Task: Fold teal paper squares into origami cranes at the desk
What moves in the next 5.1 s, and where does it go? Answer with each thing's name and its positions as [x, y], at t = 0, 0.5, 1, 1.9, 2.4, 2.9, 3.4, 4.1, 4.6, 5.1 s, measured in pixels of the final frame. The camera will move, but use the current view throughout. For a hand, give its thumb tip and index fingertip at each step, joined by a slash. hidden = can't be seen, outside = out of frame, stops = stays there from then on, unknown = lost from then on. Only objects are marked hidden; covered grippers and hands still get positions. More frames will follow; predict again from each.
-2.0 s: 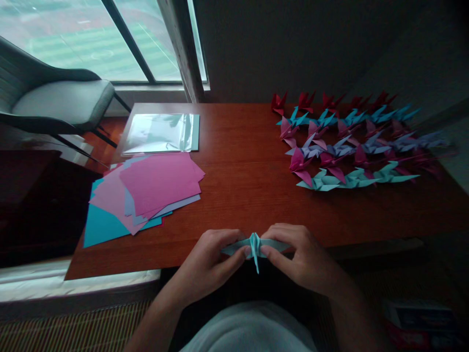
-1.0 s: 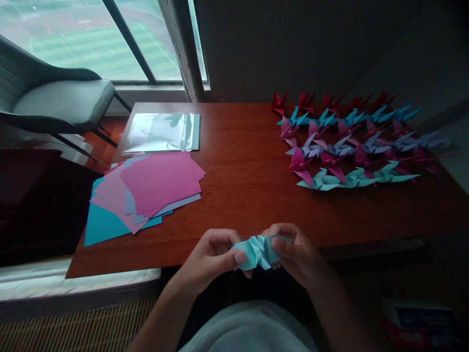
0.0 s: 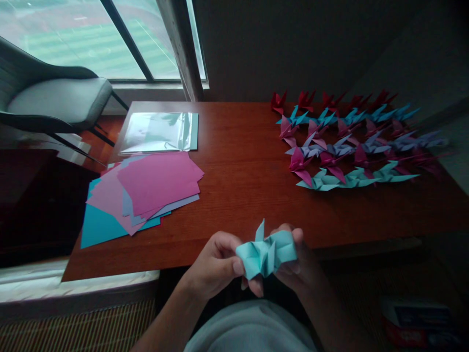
light teal origami crane: [265, 254] [254, 261] [252, 235] [252, 245] [252, 235] [254, 236] [254, 246] [252, 245] [241, 217] [251, 204]
left hand: [243, 265]/[243, 284] [239, 266]/[244, 272] [232, 236]/[242, 241] [238, 251]/[238, 254] [233, 240]/[248, 233] [238, 241]/[248, 230] [238, 238]/[237, 233] [231, 233]/[228, 229] [221, 203]/[219, 206] [236, 193]/[236, 195]
right hand: [296, 230]/[288, 255] [273, 256]/[269, 265] [275, 238]/[264, 240] [269, 247]/[276, 254] [269, 242]/[261, 243] [269, 239]/[268, 242] [272, 242]/[282, 258] [271, 235]/[276, 253] [259, 207]/[265, 226] [271, 192]/[270, 215]

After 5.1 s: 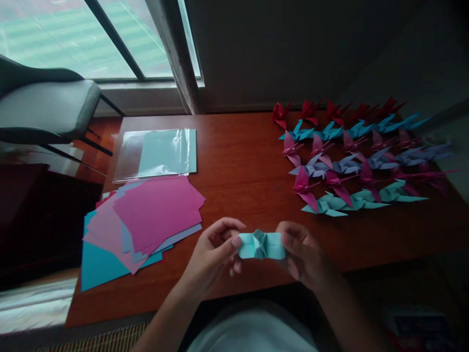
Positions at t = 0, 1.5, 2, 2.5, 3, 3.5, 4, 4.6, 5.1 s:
light teal origami crane: [260, 245] [265, 251] [268, 252] [268, 254] [274, 254] [273, 255] [269, 261] [275, 257] [278, 259]
left hand: [244, 237]/[243, 231] [257, 249]/[245, 264] [252, 241]/[240, 258] [253, 245]/[241, 260] [264, 248]/[254, 259] [255, 253]/[245, 261] [249, 254]/[239, 265] [246, 251]/[243, 262] [246, 265]/[253, 275]
right hand: [280, 233]/[279, 252] [279, 242]/[289, 265] [294, 242]/[294, 266] [295, 245]/[292, 268] [293, 248]/[289, 264] [303, 247]/[293, 265] [304, 258]/[296, 272] [319, 253]/[308, 268] [326, 247]/[311, 270]

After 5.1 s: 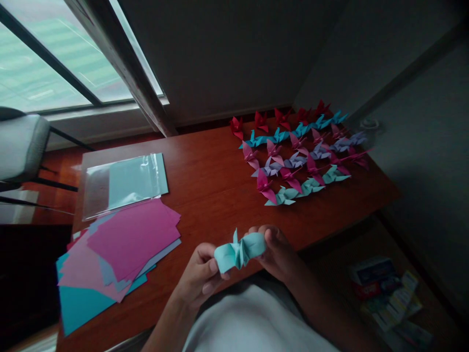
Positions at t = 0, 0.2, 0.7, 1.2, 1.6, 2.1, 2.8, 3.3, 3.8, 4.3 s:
light teal origami crane: [240, 252] [242, 263] [243, 250] [241, 247] [237, 248] [238, 242] [230, 241] [232, 248] [235, 263] [240, 285]
left hand: [215, 264]/[222, 270] [216, 274]/[222, 293] [214, 263]/[221, 266] [218, 254]/[220, 260] [206, 255]/[210, 264] [223, 245]/[221, 256] [216, 237]/[215, 246] [224, 250]/[223, 259] [221, 282]/[222, 279] [217, 305]/[219, 314]
right hand: [269, 233]/[267, 253] [274, 238]/[271, 260] [275, 231]/[268, 252] [267, 229]/[266, 245] [266, 232]/[265, 248] [256, 225]/[254, 241] [242, 239]/[239, 242] [239, 242]/[240, 247] [254, 248]/[251, 254] [265, 260]/[263, 280]

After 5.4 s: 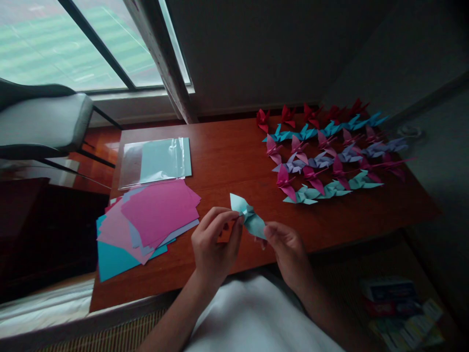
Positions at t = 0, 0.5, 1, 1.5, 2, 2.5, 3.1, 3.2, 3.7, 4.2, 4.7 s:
light teal origami crane: [248, 215] [255, 217] [256, 218] [257, 218] [257, 216] [258, 217] [261, 222] [263, 227] [266, 237] stops
left hand: [238, 220]/[241, 219] [251, 225]/[253, 223] [252, 226]/[257, 222] [253, 229]/[258, 224] [257, 229]/[258, 226] [255, 228]/[259, 225] [258, 232]/[261, 228] [259, 233]/[263, 229] [260, 234]/[265, 233] [260, 234]/[265, 234] [257, 232]/[261, 233]
right hand: [265, 227]/[257, 233] [258, 223]/[257, 220] [265, 223]/[261, 223] [267, 224]/[259, 225] [270, 222]/[267, 226] [269, 223]/[264, 224] [271, 230]/[265, 229] [273, 229]/[267, 229] [268, 234]/[266, 233] [266, 230]/[264, 233] [264, 230]/[263, 234]

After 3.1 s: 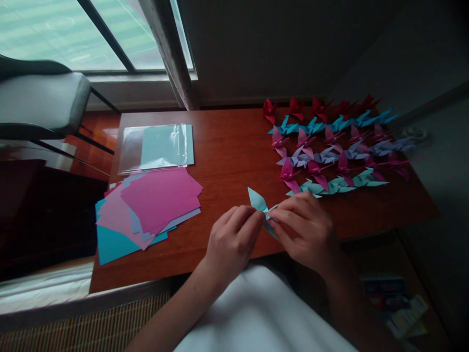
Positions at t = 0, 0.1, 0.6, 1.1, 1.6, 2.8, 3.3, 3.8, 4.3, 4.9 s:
light teal origami crane: [265, 212] [267, 217] [270, 227] [270, 227] [269, 227] [271, 230] [270, 232] [270, 227] stops
left hand: [261, 222]/[265, 219] [263, 223]/[267, 220] [263, 225]/[268, 224] [264, 224]/[269, 225] [261, 222]/[265, 223] [261, 222]/[261, 229] [259, 225]/[261, 230] [260, 225]/[263, 230] [257, 223]/[262, 225] [255, 223]/[259, 228]
right hand: [274, 221]/[269, 220] [276, 220]/[271, 220] [272, 225]/[271, 224] [270, 221]/[268, 224] [268, 220]/[267, 224] [270, 221]/[266, 213] [267, 222]/[263, 212] [269, 219]/[272, 228] [271, 219]/[269, 219] [266, 219]/[267, 223]

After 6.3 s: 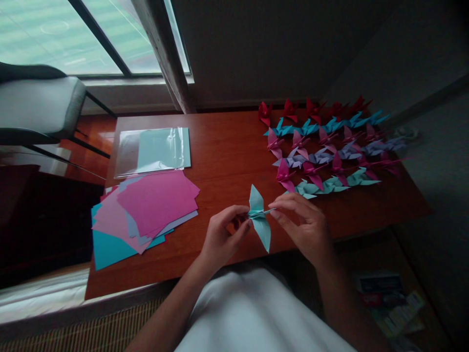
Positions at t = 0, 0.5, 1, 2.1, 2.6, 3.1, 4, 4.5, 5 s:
light teal origami crane: [257, 214] [254, 210] [255, 218] [256, 225] [259, 242] [260, 242] [270, 229] [260, 213] [257, 208]
left hand: [253, 222]/[253, 216] [256, 220]/[256, 222] [252, 223]/[251, 231] [243, 226]/[245, 238] [238, 255]/[240, 266] [241, 257]/[243, 253] [266, 256]/[267, 253] [265, 248]/[266, 236] [259, 241]/[262, 235]
right hand: [272, 211]/[268, 211] [269, 216]/[262, 215] [268, 217]/[266, 214] [276, 216]/[274, 228] [287, 233]/[279, 243] [286, 226]/[269, 216] unknown

